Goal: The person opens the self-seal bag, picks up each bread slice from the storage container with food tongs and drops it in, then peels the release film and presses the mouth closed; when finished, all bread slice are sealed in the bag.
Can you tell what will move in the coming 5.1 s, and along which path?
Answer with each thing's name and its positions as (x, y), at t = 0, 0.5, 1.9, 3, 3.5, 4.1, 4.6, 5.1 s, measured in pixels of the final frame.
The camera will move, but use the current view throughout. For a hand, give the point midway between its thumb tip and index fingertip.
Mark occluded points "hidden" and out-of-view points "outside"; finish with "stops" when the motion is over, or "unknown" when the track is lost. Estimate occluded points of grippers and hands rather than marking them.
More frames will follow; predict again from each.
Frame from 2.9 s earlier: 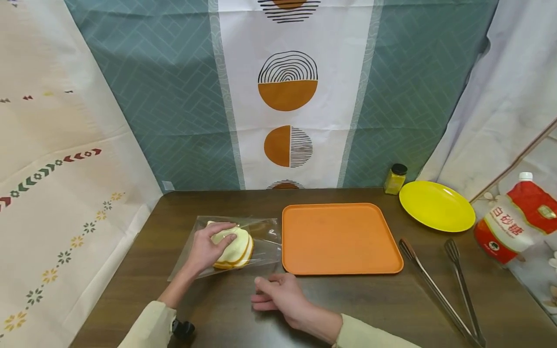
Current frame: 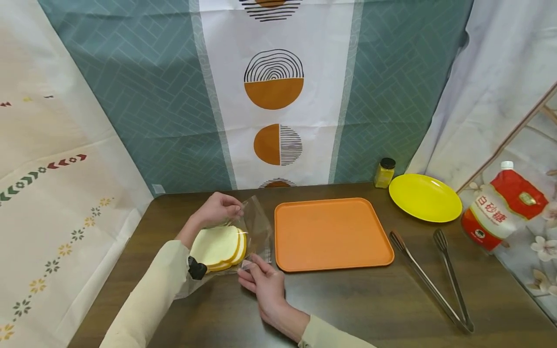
clear self-seal bag with bread slices: (225, 247) (232, 259) (293, 274) (301, 287) (303, 290) (297, 305) stops
left hand: (238, 210) (215, 212) (231, 248) (242, 260) (249, 260) (252, 264) (255, 265) (256, 266)
right hand: (249, 259) (268, 256) (335, 234) (349, 253) (322, 247) (247, 253) (247, 257) (251, 255)

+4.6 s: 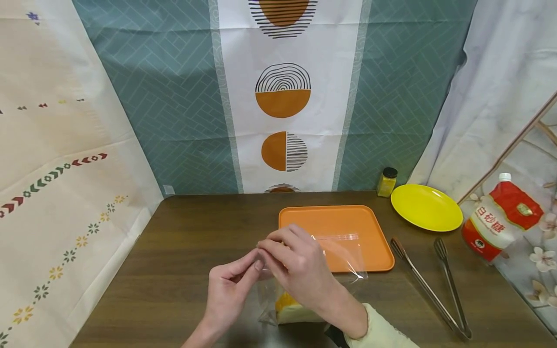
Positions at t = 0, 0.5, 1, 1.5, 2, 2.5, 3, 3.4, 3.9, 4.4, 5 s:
clear self-seal bag with bread slices: (300, 296) (300, 296) (300, 296) (301, 297) (302, 296) (305, 295) (306, 293) (307, 288) (305, 283) stops
thin clear release film strip: hidden hidden hidden hidden (314, 246) (317, 245) (317, 243) (305, 240) (306, 229) (322, 227) (363, 219)
left hand: (262, 258) (263, 258) (261, 258) (263, 260) (265, 258) (263, 256) (265, 260) (258, 255) (253, 257) (252, 255) (249, 254)
right hand: (255, 248) (259, 246) (258, 249) (263, 249) (271, 242) (268, 245) (273, 236) (295, 216) (330, 197) (380, 185) (435, 185)

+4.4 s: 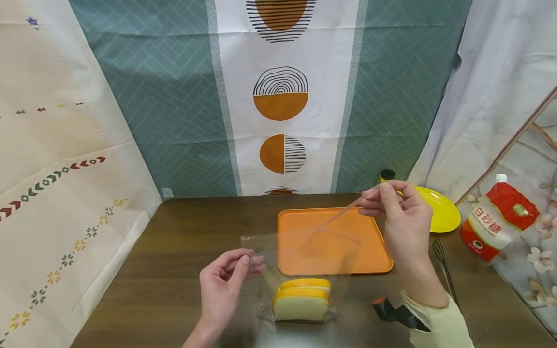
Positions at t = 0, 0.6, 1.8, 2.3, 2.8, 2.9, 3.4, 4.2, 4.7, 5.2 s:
thin clear release film strip: (319, 228) (360, 220) (425, 241) (391, 290) (384, 307) (383, 309) stops
right hand: (377, 186) (432, 185) (487, 207) (425, 252) (406, 274) (407, 275) (383, 254) (351, 245) (350, 241) (353, 245)

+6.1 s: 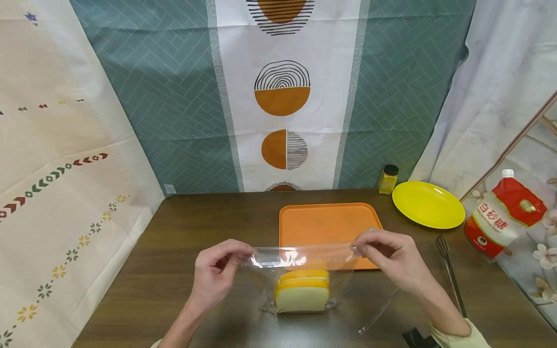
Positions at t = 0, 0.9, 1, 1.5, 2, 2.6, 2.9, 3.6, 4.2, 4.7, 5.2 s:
left hand: (244, 253) (251, 255) (251, 255) (251, 256) (251, 255) (247, 249) (252, 251) (256, 259) (250, 260) (245, 257) (243, 256)
right hand: (354, 250) (356, 250) (356, 250) (356, 248) (357, 250) (354, 246) (322, 244) (263, 260) (288, 258) (318, 255) (337, 255)

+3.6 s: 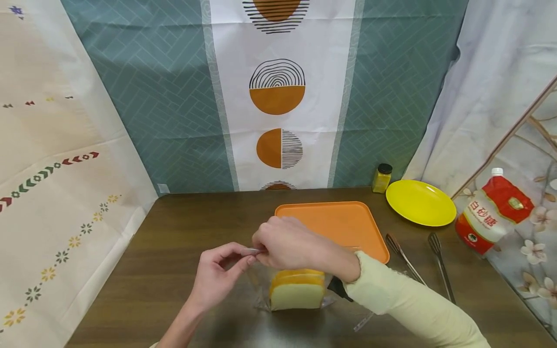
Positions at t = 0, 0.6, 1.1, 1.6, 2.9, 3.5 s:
clear self-seal bag with bread slices: (297, 281) (295, 280) (292, 279) (291, 277) (255, 251) (228, 248)
left hand: (252, 259) (246, 260) (241, 256) (239, 255) (200, 229) (176, 216)
right hand: (259, 260) (284, 258) (314, 253) (333, 254) (297, 223) (268, 212)

